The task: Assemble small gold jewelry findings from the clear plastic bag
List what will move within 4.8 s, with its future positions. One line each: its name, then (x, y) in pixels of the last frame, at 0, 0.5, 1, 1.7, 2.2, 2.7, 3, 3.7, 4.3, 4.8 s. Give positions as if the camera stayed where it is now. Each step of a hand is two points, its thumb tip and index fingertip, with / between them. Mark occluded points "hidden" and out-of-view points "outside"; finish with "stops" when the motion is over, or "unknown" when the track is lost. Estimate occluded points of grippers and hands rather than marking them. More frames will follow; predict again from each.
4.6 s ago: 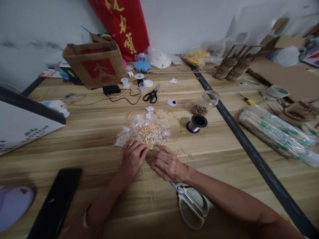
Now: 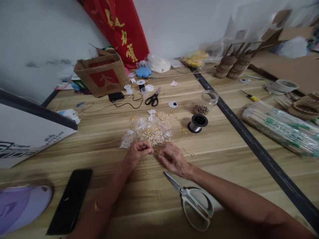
left hand: (153, 150)/(151, 151) (155, 153)/(153, 153) stops

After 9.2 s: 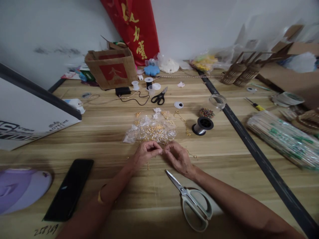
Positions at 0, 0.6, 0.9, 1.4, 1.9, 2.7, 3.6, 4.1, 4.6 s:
right hand: (166, 151)/(166, 153) (166, 153)/(166, 155) (166, 153)/(166, 156) (166, 153)/(167, 155) (166, 153)/(165, 155) (165, 151)/(165, 154) (164, 151)/(164, 152) (163, 154)/(163, 151) (179, 145)/(173, 150)

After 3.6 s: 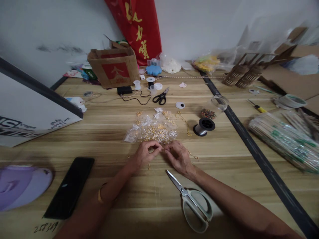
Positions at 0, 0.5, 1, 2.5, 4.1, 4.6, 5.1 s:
large scissors with pale green handles: (189, 198) (189, 198) (189, 198) (189, 198) (189, 198) (190, 207) (184, 206)
left hand: (161, 148)/(162, 151) (161, 151)/(161, 154) (160, 150)/(159, 154) (158, 152)/(158, 154) (188, 210)/(194, 206) (181, 208)/(190, 207) (173, 208)/(184, 206)
right hand: (165, 151)/(165, 152) (164, 154)/(164, 151) (181, 145)/(174, 150) (164, 155)/(162, 155) (161, 162)/(160, 161) stops

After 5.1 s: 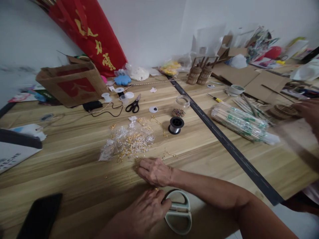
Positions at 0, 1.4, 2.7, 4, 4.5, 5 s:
thin strand with gold beads: hidden hidden (128, 181) (127, 180) (132, 177) (134, 176)
left hand: (158, 218)/(170, 210) (135, 182)/(132, 184) (134, 180)/(130, 179) (128, 168)/(128, 171) (129, 176)/(131, 179) (137, 168)/(137, 170)
right hand: (139, 173)/(140, 173) (136, 181)/(137, 180) (137, 179)/(135, 178) (142, 163)/(141, 166) stops

